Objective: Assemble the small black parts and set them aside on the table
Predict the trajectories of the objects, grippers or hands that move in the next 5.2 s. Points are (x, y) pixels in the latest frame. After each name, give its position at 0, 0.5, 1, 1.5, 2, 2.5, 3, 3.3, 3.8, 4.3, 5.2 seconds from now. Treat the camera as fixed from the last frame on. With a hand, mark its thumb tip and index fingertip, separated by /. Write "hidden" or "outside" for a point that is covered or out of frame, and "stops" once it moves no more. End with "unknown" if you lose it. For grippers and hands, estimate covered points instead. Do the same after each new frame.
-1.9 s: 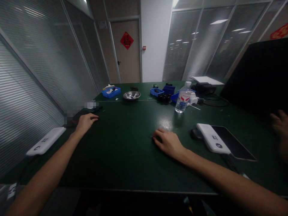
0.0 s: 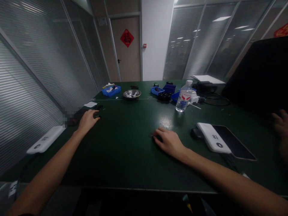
small black plastic part: (96, 115) (130, 131) (140, 138) (140, 139) (141, 140) (140, 140) (141, 140) (141, 140) (141, 139) (113, 120) hidden
thin metal-tipped hand tool: (154, 137) (152, 137) (151, 139) (151, 139) (150, 141) (150, 140) (151, 138) stops
left hand: (99, 118)/(99, 112) (133, 134)/(136, 131) (144, 141)/(146, 139) (143, 141)/(145, 138) (143, 143)/(147, 141) (143, 144)/(148, 141) (142, 143)/(150, 135) (142, 144)/(147, 130) (144, 142)/(147, 138) (113, 122)/(116, 118) unknown
right hand: (156, 138)/(155, 137) (154, 139)/(152, 138) (153, 141)/(151, 140) (152, 142)/(149, 140) (150, 143)/(148, 142) (150, 143)/(147, 141) (153, 140)/(151, 138) (154, 139)/(153, 139) stops

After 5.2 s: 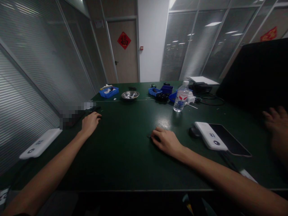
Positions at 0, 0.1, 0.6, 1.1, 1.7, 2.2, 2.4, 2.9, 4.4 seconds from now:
small black plastic part: hidden hidden hidden hidden hidden (112, 116) (136, 134) (138, 138) (139, 140)

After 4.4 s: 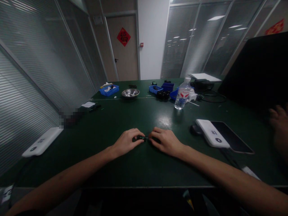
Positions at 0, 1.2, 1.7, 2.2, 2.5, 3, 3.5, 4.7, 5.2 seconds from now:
right hand: (152, 140)/(150, 139) (152, 140)/(148, 139) (151, 142)/(150, 140) (152, 142)/(149, 140) (152, 140)/(149, 139) (152, 139)/(148, 136) (152, 142)/(148, 140) (154, 137)/(149, 135) (155, 137)/(148, 133)

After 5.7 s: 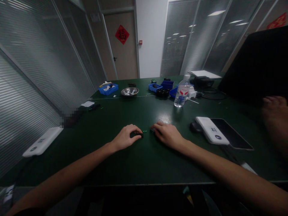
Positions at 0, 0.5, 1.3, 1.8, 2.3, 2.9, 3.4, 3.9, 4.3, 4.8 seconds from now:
small black plastic part: (137, 134) (141, 136) (107, 119) hidden hidden hidden hidden hidden hidden hidden
left hand: (141, 137)/(143, 134) (146, 139)/(146, 136) (109, 120)/(111, 117) (93, 117)/(94, 115) (93, 117)/(94, 116) (92, 117)/(93, 117) stops

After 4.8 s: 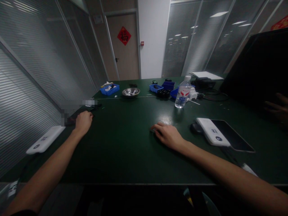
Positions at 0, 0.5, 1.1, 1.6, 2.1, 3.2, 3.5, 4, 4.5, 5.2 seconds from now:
thin metal-tipped hand tool: (154, 132) (154, 132) (154, 132) (154, 132) (154, 133) (150, 137) (150, 138) (150, 138) (150, 138) (152, 134)
left hand: (93, 116)/(93, 117) (93, 116)/(94, 116) (93, 117)/(94, 116) (92, 116)/(93, 116) (92, 116)/(92, 117) (143, 139)/(143, 136) (143, 140)/(145, 136) (143, 140)/(145, 138) (144, 141)/(146, 138) (144, 141)/(149, 133)
right hand: (157, 132)/(152, 130) (157, 132)/(152, 130) (157, 132)/(152, 130) (157, 132)/(152, 129) (156, 132)/(152, 129) (153, 139)/(151, 137) (153, 140)/(150, 138) (152, 140)/(150, 139) (151, 140)/(149, 139) (153, 136)/(152, 135)

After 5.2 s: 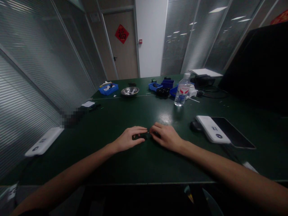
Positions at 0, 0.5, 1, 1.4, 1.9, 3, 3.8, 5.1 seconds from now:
small black plastic part: (140, 137) (139, 137) (141, 137) (118, 123) hidden hidden hidden hidden
left hand: (144, 141)/(148, 132) (143, 141)/(145, 135) (144, 141)/(146, 137) (120, 126)/(122, 122) (89, 119)/(90, 117) unknown
right hand: (153, 135)/(151, 134) (153, 130)/(153, 134) (157, 131)/(151, 119) (156, 131)/(151, 121) (156, 131)/(151, 125) (156, 131)/(152, 129) (156, 131)/(152, 129) (154, 135)/(153, 135)

